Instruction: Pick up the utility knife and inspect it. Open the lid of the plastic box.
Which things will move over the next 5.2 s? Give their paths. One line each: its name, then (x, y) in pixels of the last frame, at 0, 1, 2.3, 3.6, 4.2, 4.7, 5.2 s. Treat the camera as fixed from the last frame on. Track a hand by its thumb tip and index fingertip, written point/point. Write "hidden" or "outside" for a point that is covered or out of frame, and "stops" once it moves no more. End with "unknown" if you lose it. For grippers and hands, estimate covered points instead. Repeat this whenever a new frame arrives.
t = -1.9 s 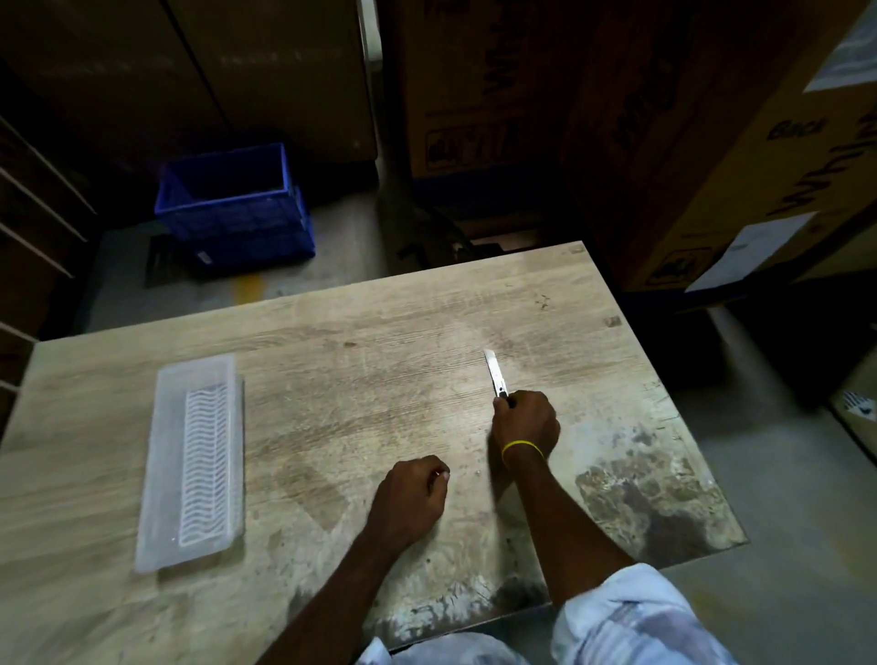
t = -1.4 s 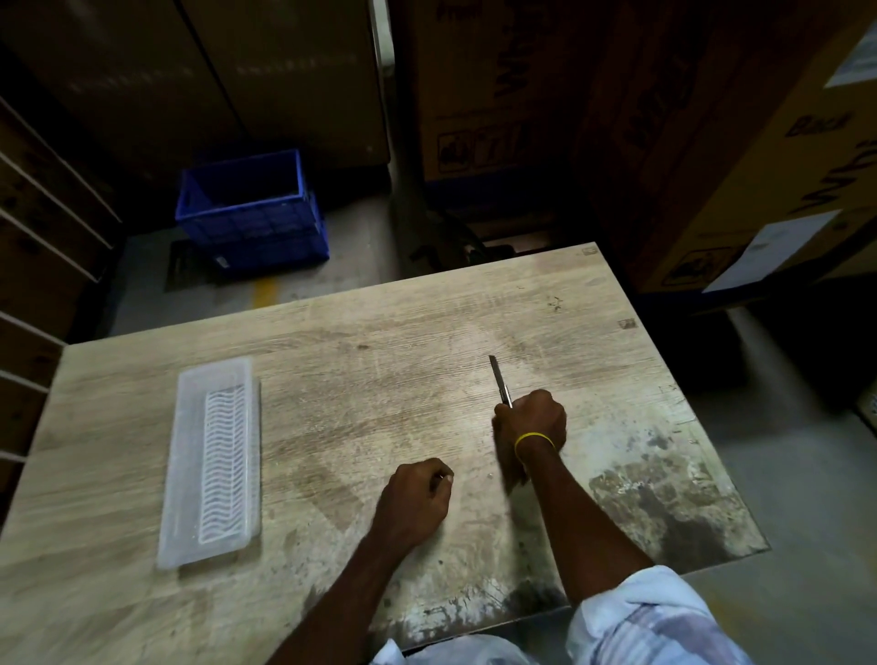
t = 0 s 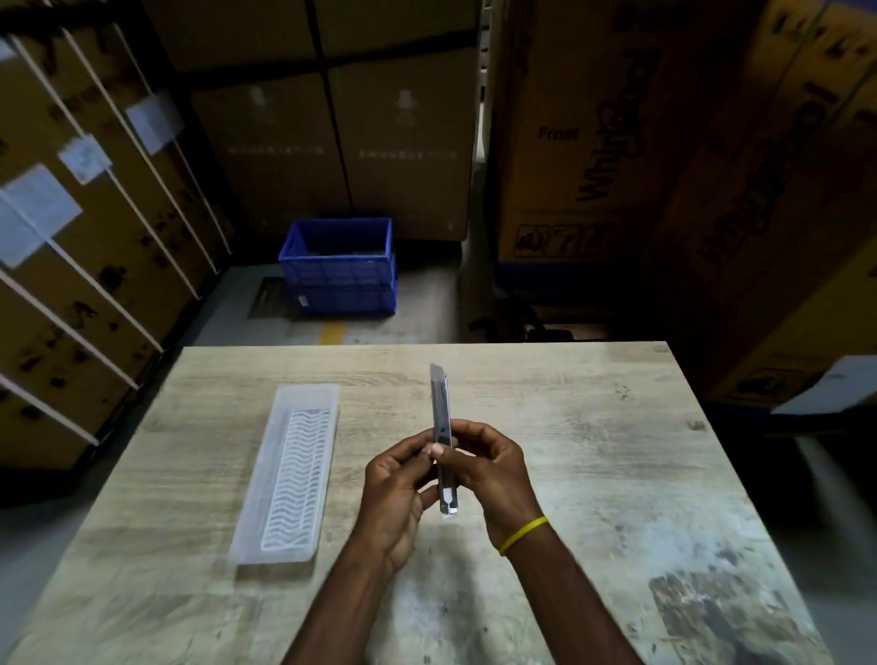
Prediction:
silver utility knife: (444, 439) (407, 445) (470, 499) stops
clear plastic box with white wavy insert: (290, 474) (290, 474) (290, 474) (335, 488) (384, 522) (385, 521) (431, 536)
clear plastic lid: (288, 469) (288, 469) (288, 469) (333, 482) (384, 517) (384, 517) (432, 531)
left hand: (433, 450)/(445, 434) (374, 437)/(379, 435) (438, 528)/(429, 506) (339, 542)/(327, 554) (377, 546)/(347, 535) (379, 548)/(347, 532) (327, 551)/(318, 583)
right hand: (433, 455)/(441, 433) (436, 471)/(454, 463) (506, 498)/(513, 496) (381, 562)/(378, 525) (445, 609)/(414, 533) (445, 603)/(410, 531) (499, 584)/(483, 521)

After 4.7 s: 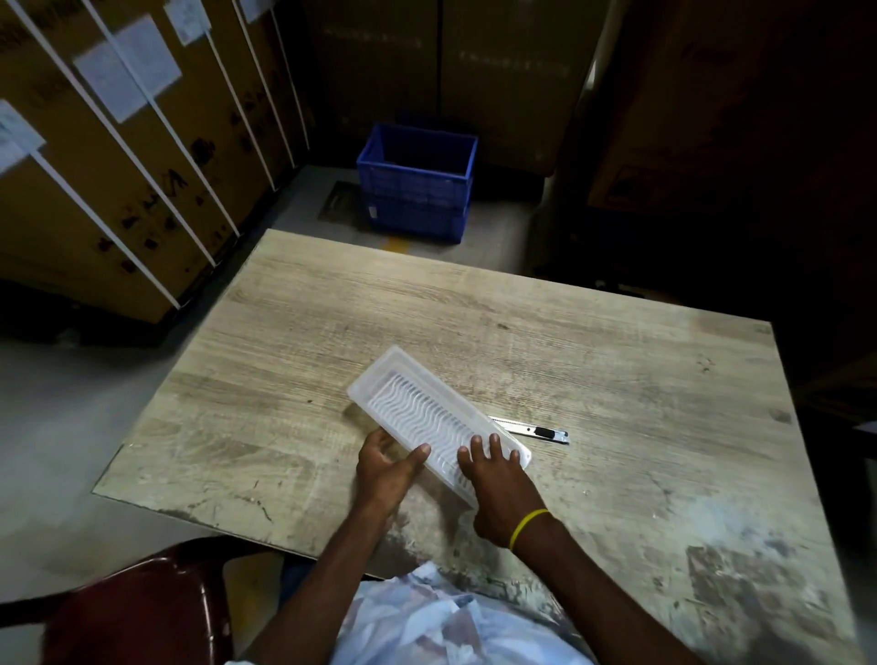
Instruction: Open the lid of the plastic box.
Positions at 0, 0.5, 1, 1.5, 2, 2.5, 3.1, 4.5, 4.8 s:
clear plastic box with white wavy insert: (437, 429) (479, 453) (483, 450) (480, 451) (480, 452) (485, 450) (497, 453) (503, 462) (503, 462)
clear plastic lid: (437, 425) (481, 449) (483, 446) (480, 447) (479, 448) (484, 446) (496, 449) (417, 375) (377, 380)
left hand: (432, 449)/(402, 429) (385, 439)/(372, 465) (413, 428)/(386, 464) (428, 400)/(404, 388) (430, 402)/(406, 385) (419, 427)/(390, 412) (432, 443)/(403, 432) (369, 344)/(385, 345) (373, 413)/(352, 376)
right hand: (486, 512)/(463, 443) (541, 509)/(538, 450) (535, 483)/(558, 488) (557, 447)/(579, 448) (555, 446)/(579, 447) (556, 479)/(581, 486) (561, 476)/(588, 484) (459, 436)/(469, 429) (396, 453)/(390, 434)

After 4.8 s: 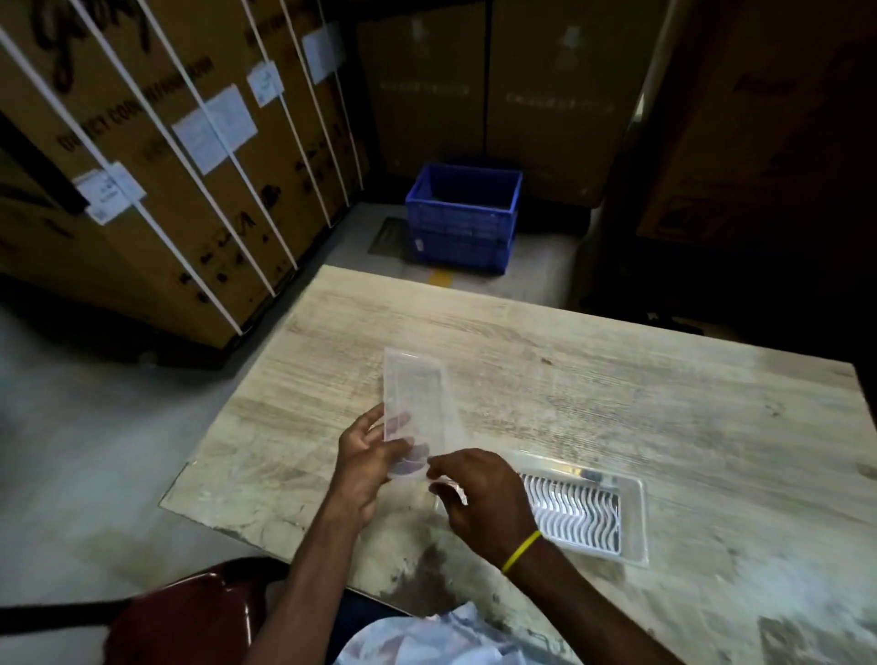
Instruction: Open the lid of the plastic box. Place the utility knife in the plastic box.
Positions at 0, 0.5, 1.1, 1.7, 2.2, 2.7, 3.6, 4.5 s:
silver utility knife: (588, 472) (588, 472) (588, 472) (588, 472) (568, 467) (564, 467) (582, 442) (450, 456)
clear plastic box with white wavy insert: (545, 506) (522, 493) (518, 460) (482, 418) (464, 454) (459, 457) (459, 459) (447, 448)
clear plastic lid: (418, 413) (385, 450) (405, 462) (388, 463) stops
left hand: (413, 445)/(394, 408) (360, 497)/(350, 453) (415, 479)/(401, 461) (439, 424)/(495, 430) (414, 428)/(468, 429) (408, 431)/(461, 433) (417, 429)/(473, 439) (418, 424)/(483, 434)
right hand: (435, 488)/(430, 468) (547, 555)/(567, 450) (542, 534)/(574, 438) (461, 489)/(540, 421) (577, 470)/(590, 458) (585, 488)/(588, 479) (582, 489)/(586, 478) (465, 492)/(458, 485)

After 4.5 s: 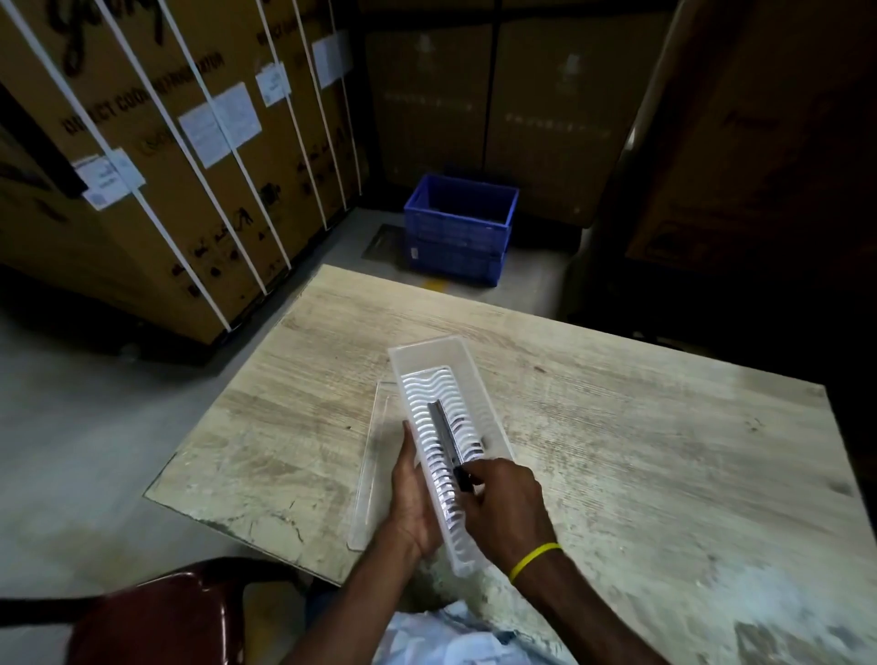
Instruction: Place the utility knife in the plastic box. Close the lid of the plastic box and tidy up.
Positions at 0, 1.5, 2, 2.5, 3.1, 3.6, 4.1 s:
silver utility knife: (451, 451) (357, 434) (438, 423) (478, 414) (492, 388) (500, 394) (500, 388)
clear plastic box with white wavy insert: (451, 441) (358, 426) (437, 419) (483, 410) (502, 390) (506, 391) (506, 381)
clear plastic lid: (384, 465) (493, 477) (572, 504) (595, 362) (503, 379) (508, 385) (506, 376)
left hand: (419, 420)/(481, 433) (316, 407)/(367, 394) (402, 392)/(452, 394) (446, 372)/(498, 385) (463, 368)/(532, 382) (465, 362)/(524, 378) (456, 345)/(519, 366)
right hand: (463, 488)/(457, 480) (522, 521)/(553, 522) (607, 561)/(632, 539) (622, 415)/(625, 382) (535, 441)/(498, 398) (516, 483)/(496, 432) (498, 464)/(497, 422)

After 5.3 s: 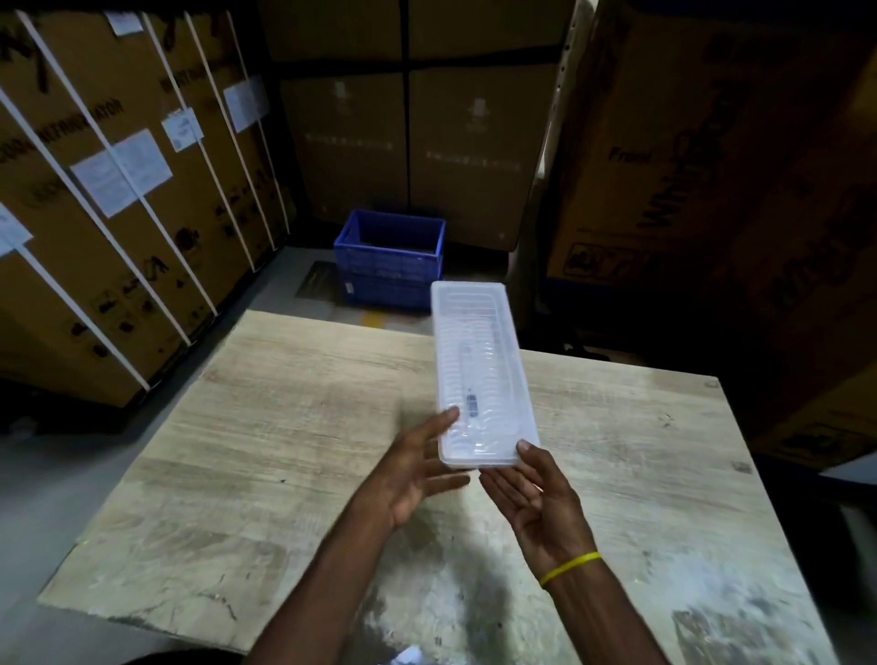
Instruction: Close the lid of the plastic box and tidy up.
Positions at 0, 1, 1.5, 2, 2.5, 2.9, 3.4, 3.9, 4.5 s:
silver utility knife: (469, 384) (490, 435) (489, 443) (475, 457) (453, 445) (455, 444) stops
clear plastic box with white wavy insert: (481, 376) (489, 428) (483, 448) (472, 460) (460, 443) (465, 437) (465, 428) (462, 435) (463, 435)
clear plastic lid: (482, 372) (488, 424) (482, 444) (470, 456) (461, 439) (465, 432) (466, 423) (463, 429) (463, 430)
left hand: (464, 415)/(469, 429) (455, 511)/(463, 512) (425, 504)/(434, 489) (402, 483)/(405, 475) (365, 392)/(387, 422) (381, 388)/(388, 418) (406, 426)/(391, 419) (407, 439)/(388, 426) (409, 437)/(392, 433)
right hand: (512, 448)/(498, 449) (522, 392)/(509, 403) (551, 373)/(530, 392) (562, 382)/(551, 391) (549, 389)/(529, 425) (551, 405)/(541, 429) (539, 446)/(537, 456) (533, 457)/(529, 461) (531, 452)/(531, 458)

